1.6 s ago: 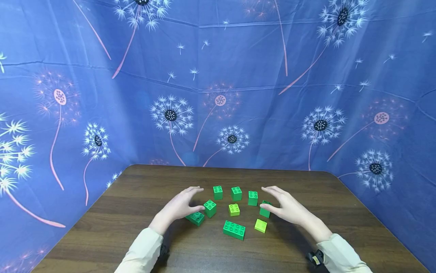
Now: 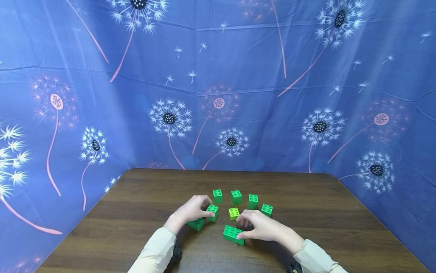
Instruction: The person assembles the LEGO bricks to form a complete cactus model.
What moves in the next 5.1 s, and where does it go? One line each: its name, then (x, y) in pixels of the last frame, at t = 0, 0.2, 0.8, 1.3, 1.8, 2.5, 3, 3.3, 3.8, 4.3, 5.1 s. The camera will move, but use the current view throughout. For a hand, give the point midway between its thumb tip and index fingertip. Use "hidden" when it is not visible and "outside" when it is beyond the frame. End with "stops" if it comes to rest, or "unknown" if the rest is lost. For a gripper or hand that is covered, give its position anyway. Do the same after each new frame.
green square LEGO brick: (213, 213) (212, 213) (212, 213) (213, 214) (215, 214) (219, 217) (224, 222) (226, 225) (228, 227) stops
long green LEGO brick: (234, 234) (234, 235) (236, 235) (237, 234) (242, 225) (248, 216) (253, 214) (253, 214) (254, 215) (253, 214) (249, 214)
left hand: (217, 212) (217, 212) (216, 214) (216, 215) (218, 214) (223, 218) (227, 224) (229, 226) (232, 228) (233, 228) (229, 228)
right hand: (241, 232) (242, 234) (241, 238) (241, 236) (246, 228) (252, 219) (257, 216) (257, 216) (258, 217) (257, 216) (252, 216)

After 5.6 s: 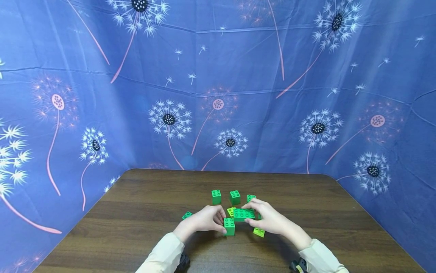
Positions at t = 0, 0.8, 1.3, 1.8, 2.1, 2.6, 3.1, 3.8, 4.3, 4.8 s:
long green LEGO brick: (244, 215) (238, 219) stops
right hand: (248, 217) (242, 221) (242, 222) (241, 222) stops

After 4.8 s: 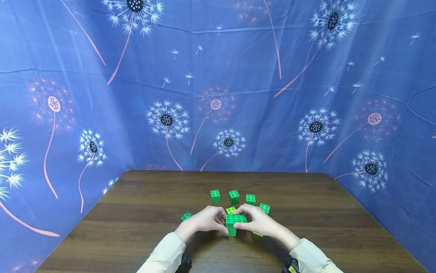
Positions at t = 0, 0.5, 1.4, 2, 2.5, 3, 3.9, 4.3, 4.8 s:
left hand: (231, 229) (230, 229) (228, 218) (230, 211) (235, 209) (236, 212) (234, 214) stops

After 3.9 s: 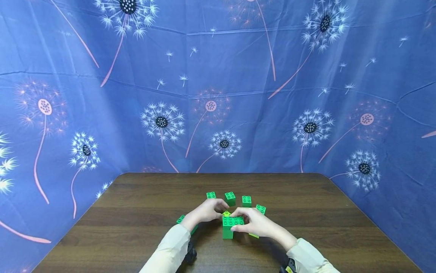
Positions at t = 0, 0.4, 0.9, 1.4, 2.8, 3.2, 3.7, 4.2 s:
lime square LEGO brick: (226, 215) (226, 215) (222, 216) (219, 217) (218, 213) (219, 211) (220, 208) (222, 207)

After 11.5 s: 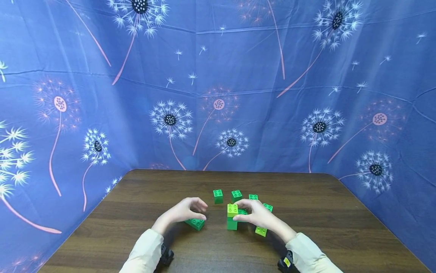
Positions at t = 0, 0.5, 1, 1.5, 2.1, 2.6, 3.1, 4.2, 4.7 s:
long dark green LEGO brick: (196, 222) (196, 221) (195, 219) (196, 218) (198, 217) (200, 211) (204, 208) (210, 203) (213, 202)
left hand: (209, 215) (206, 220) (203, 219) (203, 219) (201, 221) (204, 214) (207, 210) (215, 204) (218, 203)

